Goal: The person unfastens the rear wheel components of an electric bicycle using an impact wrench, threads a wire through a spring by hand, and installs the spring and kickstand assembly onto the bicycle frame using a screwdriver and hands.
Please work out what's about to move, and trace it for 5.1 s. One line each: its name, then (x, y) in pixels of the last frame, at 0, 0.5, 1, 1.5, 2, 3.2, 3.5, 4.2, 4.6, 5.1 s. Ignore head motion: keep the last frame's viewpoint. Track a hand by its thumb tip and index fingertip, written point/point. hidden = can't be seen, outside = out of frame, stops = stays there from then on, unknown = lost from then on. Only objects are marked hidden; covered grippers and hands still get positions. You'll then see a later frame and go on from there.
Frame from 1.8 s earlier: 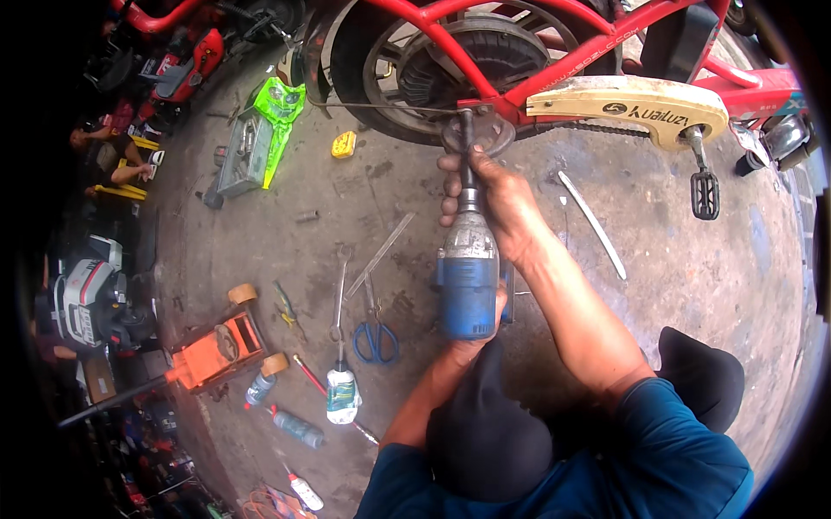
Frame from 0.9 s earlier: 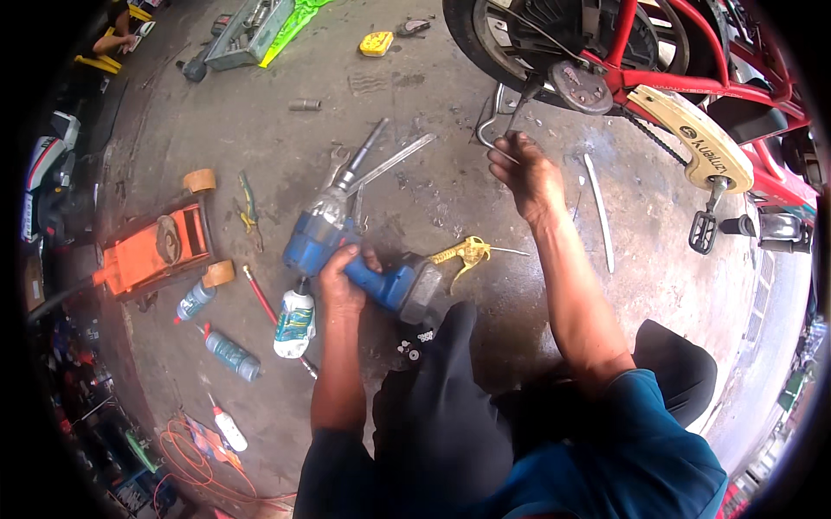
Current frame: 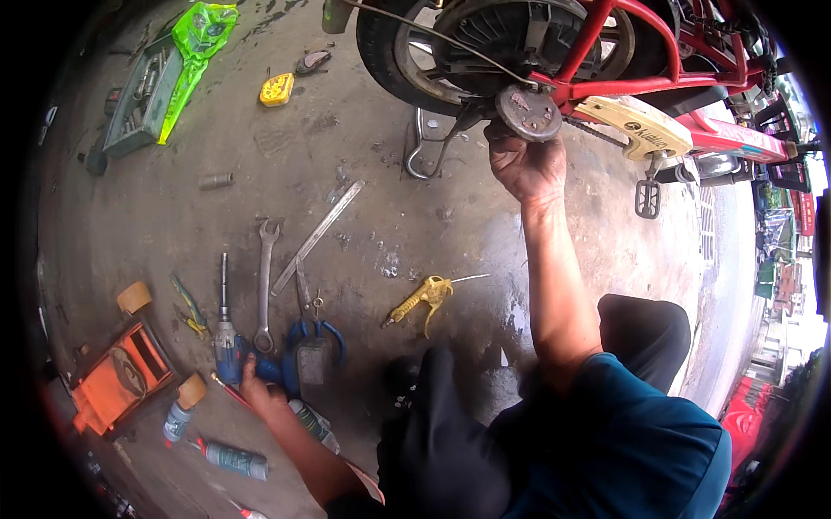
blue cordless impact wrench: (247, 353) (230, 362) (223, 352) (223, 352) (223, 352) (223, 352) (223, 352) (229, 360) (228, 360) (231, 352)
large silver combination wrench: (265, 285) (265, 285) (259, 267) (466, 194) (498, 166) (507, 144) (501, 147) (364, 271) hidden hidden
left hand: (253, 354)/(248, 348) (243, 364)/(234, 361) (247, 316)/(233, 306) (450, 238)/(441, 229) (470, 199)/(462, 195) (505, 167)/(489, 174) (501, 172)/(484, 177) (255, 361)/(238, 361) (255, 359)/(230, 370) (262, 354)/(250, 360)
right hand: (543, 106)/(523, 94) (542, 100)/(534, 89) (551, 114)/(529, 99) (582, 102)/(557, 103) (594, 101)/(559, 106) (576, 105)/(556, 94) (581, 112)/(552, 98) (374, 276)/(377, 252) (332, 293)/(322, 286) (329, 295)/(322, 291)

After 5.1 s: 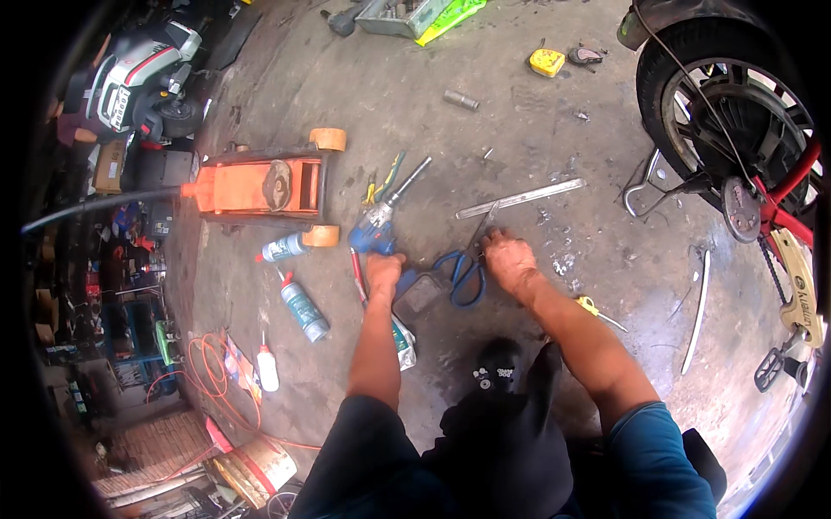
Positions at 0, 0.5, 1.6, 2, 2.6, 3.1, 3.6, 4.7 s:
blue cordless impact wrench: (379, 237) (374, 301) hidden hidden hidden hidden (56, 337) (57, 254)
left hand: (403, 258)/(388, 254) (412, 313)/(400, 302) unknown
right hand: (494, 254)/(490, 246) (490, 257)/(485, 249) (777, 432)/(765, 406) (299, 395)/(301, 394) (116, 307)/(118, 303) (113, 278)/(117, 276) (105, 261)/(108, 261) (125, 275)/(127, 278)

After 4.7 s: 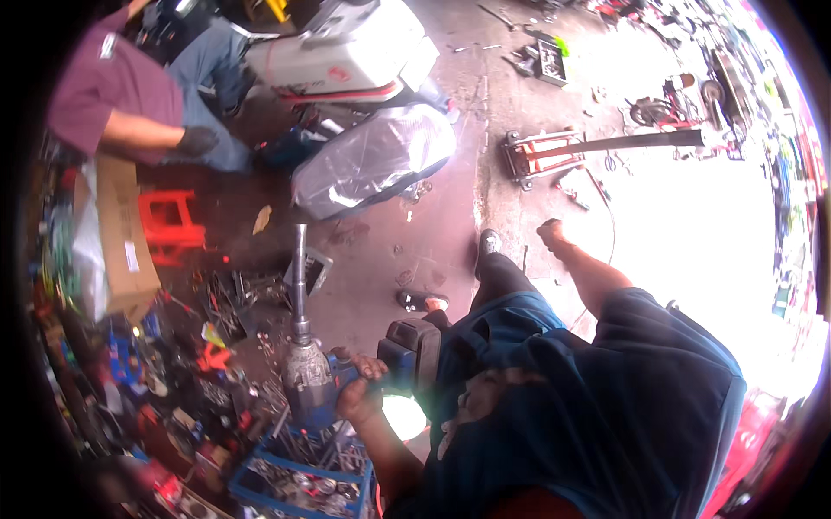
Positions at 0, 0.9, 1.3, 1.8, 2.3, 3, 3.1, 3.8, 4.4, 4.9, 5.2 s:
blue cordless impact wrench: (331, 374) outside outside outside outside (670, 19) (672, 22) (664, 60) (618, 80) stops
left hand: (364, 382)/(345, 347) (541, 8)/(542, 5) outside outside outside (665, 21)/(666, 28) (667, 24)/(668, 31) (662, 63)/(663, 70) (614, 83)/(613, 88) (608, 84)/(606, 83) (612, 106)/(613, 105)
right hand: (537, 230)/(541, 229) (571, 257)/(566, 259) (489, 244)/(481, 247) (535, 143)/(530, 145) (623, 126)/(619, 128) (607, 106)/(605, 108) (612, 102)/(609, 104) (613, 95)/(610, 97) (618, 101)/(618, 106) (637, 116)/(638, 121) (638, 126)/(638, 128)

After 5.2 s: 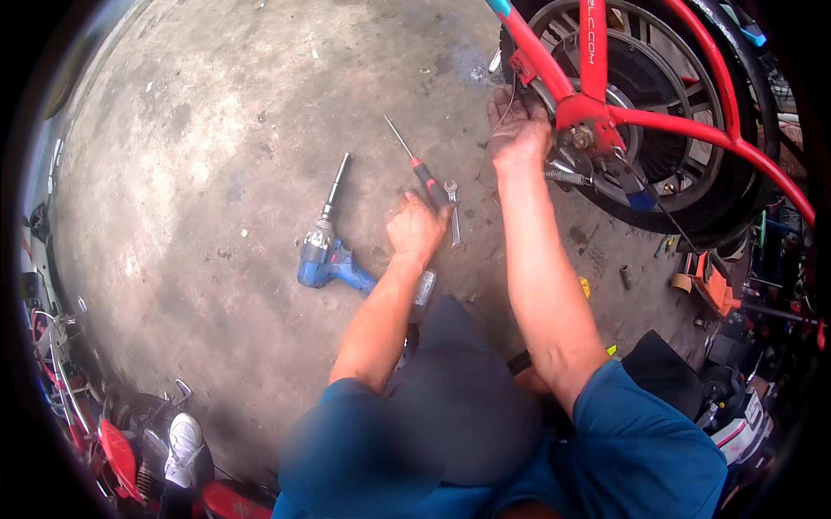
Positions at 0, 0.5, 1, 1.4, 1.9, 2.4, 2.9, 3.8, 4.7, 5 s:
red and grey screwdriver: (418, 166) (408, 166) (438, 143) (444, 140) (442, 140) (439, 124) (440, 132) (434, 116) (426, 114) (446, 139)
thin steel brake cable wire: (508, 106) (501, 99) (465, 103) (474, 105) (473, 107) (453, 131) (452, 136) (455, 133) (456, 127) (459, 133)
left hand: (451, 207)/(408, 196) (386, 227)/(385, 200) (393, 190)/(384, 169) (400, 186)/(393, 166) (395, 182)/(405, 164) (410, 157)/(405, 132) (424, 154)/(427, 158) (409, 150)/(400, 122) (408, 147)/(394, 111) (400, 144)/(425, 164)
right hand: (536, 95)/(523, 86) (542, 87)/(527, 73) (549, 73)/(530, 52) (548, 72)/(529, 52) (549, 72)/(530, 56) (554, 71)/(538, 52) (545, 69)/(536, 64) (545, 63)/(530, 45) (544, 68)/(525, 53) (546, 75)/(523, 55)

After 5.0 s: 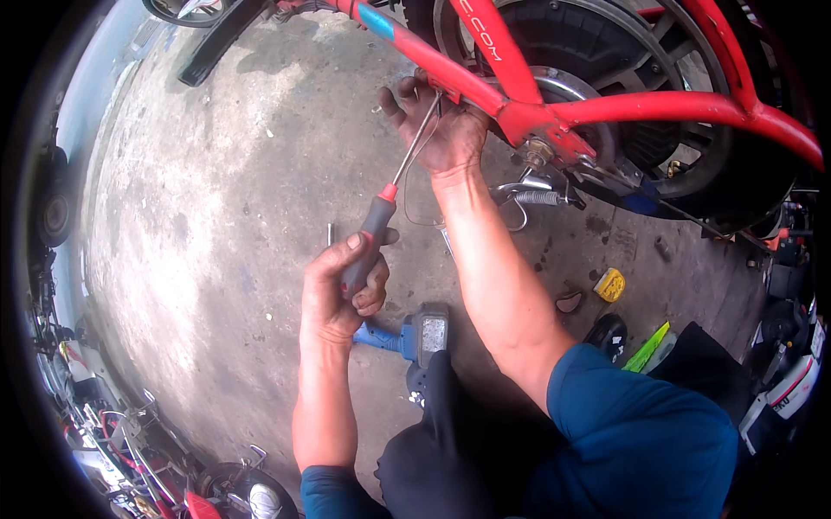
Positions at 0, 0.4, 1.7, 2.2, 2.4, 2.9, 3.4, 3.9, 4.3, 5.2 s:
red and grey screwdriver: (383, 205) (356, 193) (376, 200) (371, 195) (375, 190) (369, 192) (373, 185) (363, 183) (365, 173) (336, 226)
thin steel brake cable wire: (406, 182) (401, 171) (412, 178) (417, 172) (423, 173) (427, 173) (432, 162) (427, 162) (427, 157) (434, 192)
left hand: (338, 231)/(378, 232) (349, 229)/(338, 214) (338, 229)/(371, 230) (365, 237)/(353, 214) (366, 237)/(349, 210) (331, 229)/(364, 229) (359, 239)/(343, 214) (345, 235)/(333, 205) (352, 230)/(341, 199) (459, 234)/(460, 225)
right hand: (478, 72)/(440, 62) (462, 74)/(426, 60) (476, 73)/(441, 67) (464, 65)/(431, 59) (466, 65)/(436, 62) (470, 67)/(442, 61) (470, 64)/(446, 61) (470, 63)/(448, 63) (475, 60)/(451, 59) (446, 110)/(430, 108)

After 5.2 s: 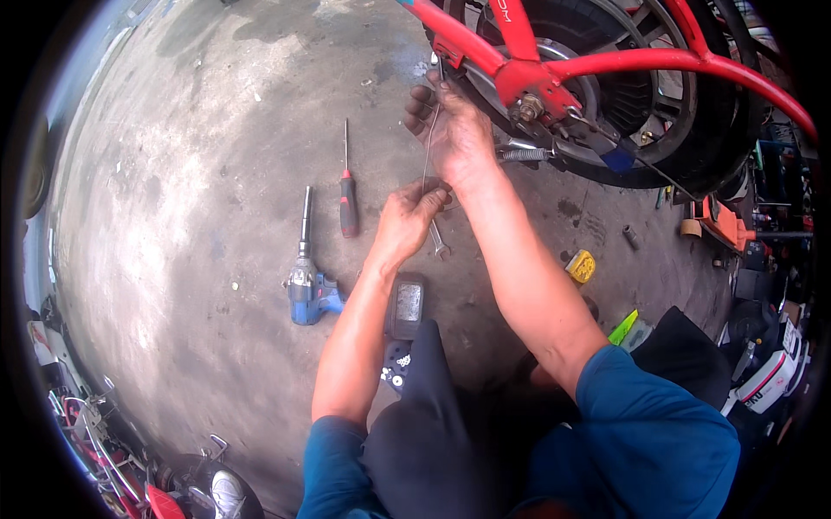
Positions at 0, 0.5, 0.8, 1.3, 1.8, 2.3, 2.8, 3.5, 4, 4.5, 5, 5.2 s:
thin steel brake cable wire: (427, 156) (370, 135) (387, 166) (397, 182) (404, 175) (413, 184) (417, 163) (492, 120) (498, 138) (518, 155) (524, 150) (528, 153)
left hand: (446, 199)/(446, 194) (337, 156)/(341, 150) (365, 153)/(362, 150) (379, 82)/(382, 80) (387, 48)/(390, 42) (396, 62)/(399, 56) (438, 64)/(440, 64) (437, 40)/(443, 40) (396, 44)/(396, 47) (428, 31)/(420, 42) (429, 28)/(431, 32) (436, 31)/(435, 34)
right hand: (449, 80)/(434, 77) (414, 171)/(423, 147) (417, 198)/(417, 190) (443, 118)/(443, 114) (475, 82)/(461, 76) (478, 81)/(465, 74) (471, 85)/(466, 82) (540, 215)/(538, 212) (558, 244)/(556, 236) (600, 278)/(597, 272) (618, 302)/(613, 294) (617, 313)/(611, 305)

